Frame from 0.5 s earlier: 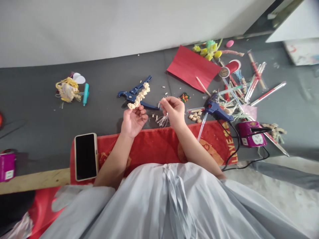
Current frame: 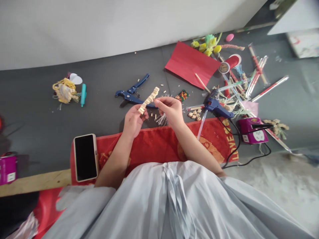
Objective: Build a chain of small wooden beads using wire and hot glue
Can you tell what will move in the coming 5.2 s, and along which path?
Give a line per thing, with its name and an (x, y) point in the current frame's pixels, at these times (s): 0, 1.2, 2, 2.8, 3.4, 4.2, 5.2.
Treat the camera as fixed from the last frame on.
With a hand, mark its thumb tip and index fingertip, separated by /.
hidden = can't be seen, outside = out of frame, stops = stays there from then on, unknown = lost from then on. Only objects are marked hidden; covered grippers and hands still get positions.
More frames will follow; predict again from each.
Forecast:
chain of small wooden beads: (149, 100) (151, 101) (157, 105) (144, 99) (152, 103) (150, 101) (145, 99)
left hand: (144, 110)/(142, 108) (144, 111)/(142, 109) (150, 115)/(149, 112) (135, 107)/(139, 109) (144, 109)/(144, 111) (143, 110)/(142, 109) (136, 108)/(138, 110)
right hand: (152, 99)/(154, 102) (161, 96)/(161, 98) (162, 95)/(164, 99) (170, 90)/(171, 97) (162, 95)/(164, 100) (155, 101)/(157, 103) (179, 83)/(177, 99)

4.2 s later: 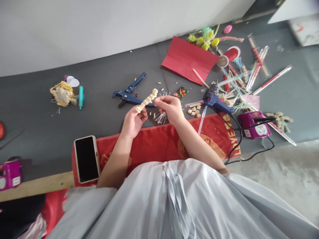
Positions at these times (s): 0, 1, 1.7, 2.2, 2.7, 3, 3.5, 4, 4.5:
chain of small wooden beads: (148, 100) (142, 99) (147, 99) (153, 102) (153, 102) (145, 99) (155, 105) (155, 104) (152, 101)
left hand: (140, 109)/(140, 108) (134, 108)/(136, 109) (142, 110)/(141, 107) (146, 112)/(146, 110) (146, 112)/(146, 110) (141, 110)/(141, 107) (149, 118)/(149, 110) (146, 115)/(149, 104) (144, 113)/(143, 101)
right hand: (152, 99)/(155, 102) (176, 80)/(174, 97) (142, 117)/(142, 115) (145, 118)/(146, 118) (148, 113)/(151, 114) (164, 94)/(165, 102) (166, 88)/(160, 93) (164, 92)/(161, 93) (163, 95)/(159, 95)

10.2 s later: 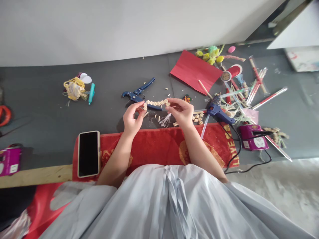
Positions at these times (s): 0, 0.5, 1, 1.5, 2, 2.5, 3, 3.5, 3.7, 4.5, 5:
chain of small wooden beads: (156, 104) (156, 104) (157, 104) (156, 104) (157, 104) (160, 107) (158, 119) (153, 124) stops
left hand: (145, 111)/(144, 102) (145, 111)/(144, 103) (146, 111)/(144, 103) (146, 111)/(144, 104) (147, 112)/(145, 105) (152, 117)/(149, 110) (152, 114)/(156, 114) (158, 118)/(156, 118) stops
right hand: (164, 107)/(167, 101) (164, 107)/(166, 102) (164, 107)/(167, 103) (165, 107)/(168, 102) (165, 107)/(168, 102) (168, 104)/(170, 101) (160, 113)/(158, 111) (157, 117)/(155, 116) (156, 118)/(155, 118) stops

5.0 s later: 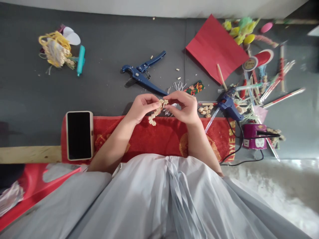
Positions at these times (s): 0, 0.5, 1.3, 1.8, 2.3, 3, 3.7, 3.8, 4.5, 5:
chain of small wooden beads: (157, 112) (157, 111) (156, 113) (156, 113) (156, 115) (154, 111) (150, 110) (150, 110) (149, 111) (148, 111)
right hand: (163, 107)/(162, 101) (165, 104)/(163, 100) (166, 104)/(164, 104) (165, 104)/(162, 104) (164, 105)/(162, 106) (164, 104)/(162, 102) (161, 108)/(158, 102) (160, 108)/(159, 102) (159, 109)/(158, 105) (157, 111)/(158, 107)

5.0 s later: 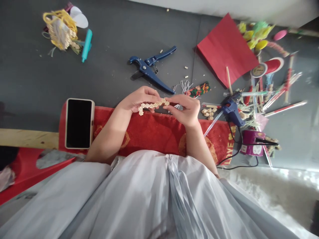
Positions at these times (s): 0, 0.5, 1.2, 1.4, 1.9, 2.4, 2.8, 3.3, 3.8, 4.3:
chain of small wooden beads: (152, 106) (151, 107) (152, 111) stops
left hand: (165, 103)/(159, 104) (163, 105)/(157, 106) (161, 112)/(159, 111) stops
right hand: (162, 107)/(163, 103) (160, 114)/(163, 106) (160, 120)/(159, 109) (160, 119)/(159, 109) (160, 119)/(160, 109) (161, 119)/(159, 108) (161, 119)/(159, 108) (163, 119)/(159, 110) (163, 117)/(158, 110) (163, 116)/(158, 109)

